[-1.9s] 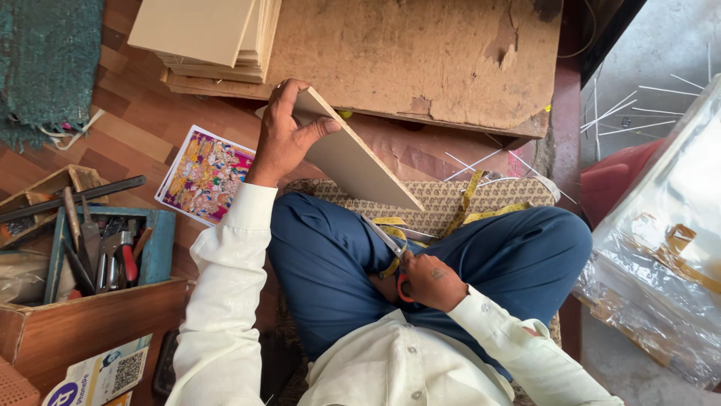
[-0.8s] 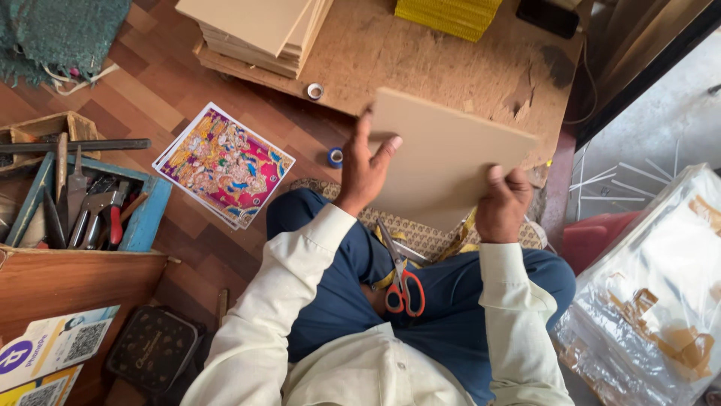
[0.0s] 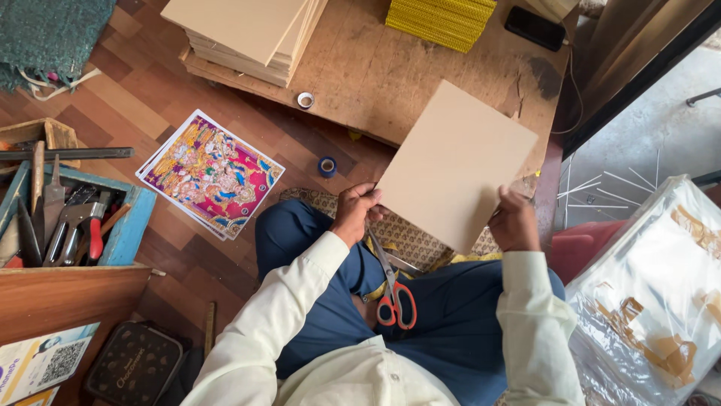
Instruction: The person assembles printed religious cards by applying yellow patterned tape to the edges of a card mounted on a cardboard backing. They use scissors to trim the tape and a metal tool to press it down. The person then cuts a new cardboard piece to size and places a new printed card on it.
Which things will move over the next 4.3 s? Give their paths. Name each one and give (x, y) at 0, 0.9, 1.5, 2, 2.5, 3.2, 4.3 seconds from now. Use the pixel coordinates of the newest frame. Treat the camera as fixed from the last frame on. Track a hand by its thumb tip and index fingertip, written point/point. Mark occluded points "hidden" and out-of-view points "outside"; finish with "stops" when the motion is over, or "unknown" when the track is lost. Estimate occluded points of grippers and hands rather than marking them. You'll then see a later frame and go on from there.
tan cardboard backing board: (456, 166) (421, 129) stops
colorful printed deity card: (213, 174) (213, 174) (213, 174) (213, 174) (213, 174) (209, 166) (199, 163)
left hand: (379, 192)/(384, 188) (371, 174)/(369, 178) (375, 188)/(368, 192) (373, 172)/(353, 136) (247, 202)/(230, 180) (239, 213)/(232, 185) (250, 160)/(256, 160)
right hand: (504, 184)/(494, 189) (447, 196)/(448, 194) (414, 269)/(421, 268) (441, 258)/(448, 239) (426, 253)/(434, 241) (424, 252)/(431, 241) (420, 254)/(427, 245)

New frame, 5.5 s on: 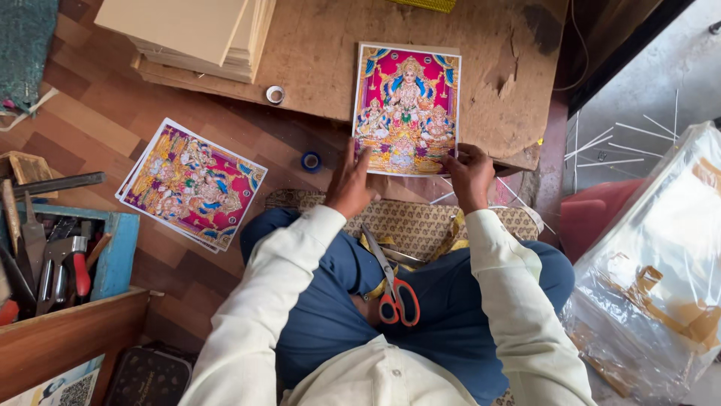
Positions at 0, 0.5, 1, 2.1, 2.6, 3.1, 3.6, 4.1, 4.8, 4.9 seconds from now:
left hand: (374, 195)/(367, 147) (369, 174)/(366, 151) (370, 172)/(365, 149) (365, 172)/(354, 151) (363, 168)/(357, 157) (347, 165)/(336, 146) (417, 189)/(414, 167) (575, 336)/(587, 321) (608, 348)/(604, 341) (611, 347)/(606, 341)
right hand: (445, 153)/(453, 145) (439, 179)/(452, 153) (441, 178)/(455, 152) (434, 177)/(449, 160) (437, 175)/(451, 160) (456, 169)/(459, 166) (601, 361)/(603, 363) (593, 361)/(589, 359) (630, 279)/(657, 273) (654, 264)/(687, 258)

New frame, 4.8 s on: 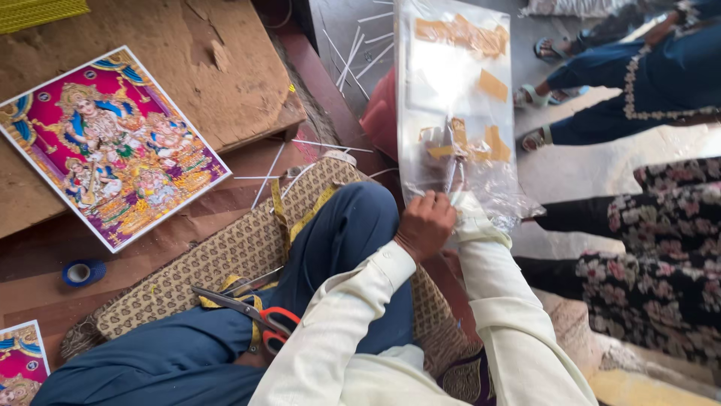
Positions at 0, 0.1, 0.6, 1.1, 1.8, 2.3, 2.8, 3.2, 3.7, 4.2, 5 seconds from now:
clear plastic sheet: hidden hidden (453, 143) (460, 202) (467, 210) (144, 153) (137, 127) (133, 140) (128, 144) (123, 137) (120, 135)
left hand: (449, 216)/(444, 213) (450, 215)/(445, 212) (450, 209)/(447, 208) (444, 210)/(445, 205) (396, 208)/(375, 156) (213, 190)/(178, 153) (85, 169)/(73, 170) (101, 181)/(70, 173) (146, 232)/(114, 205) (146, 227)/(108, 203) (146, 230)/(103, 206)
right hand: (437, 145)/(448, 127) (442, 122)/(457, 102) (444, 143)/(453, 113) (424, 234)/(426, 207) (519, 171)/(513, 144) (211, 103)/(188, 89) (208, 117)/(207, 92) (211, 152)/(214, 123) (231, 177)/(217, 150) (231, 174)/(222, 149) (230, 174)/(224, 148)

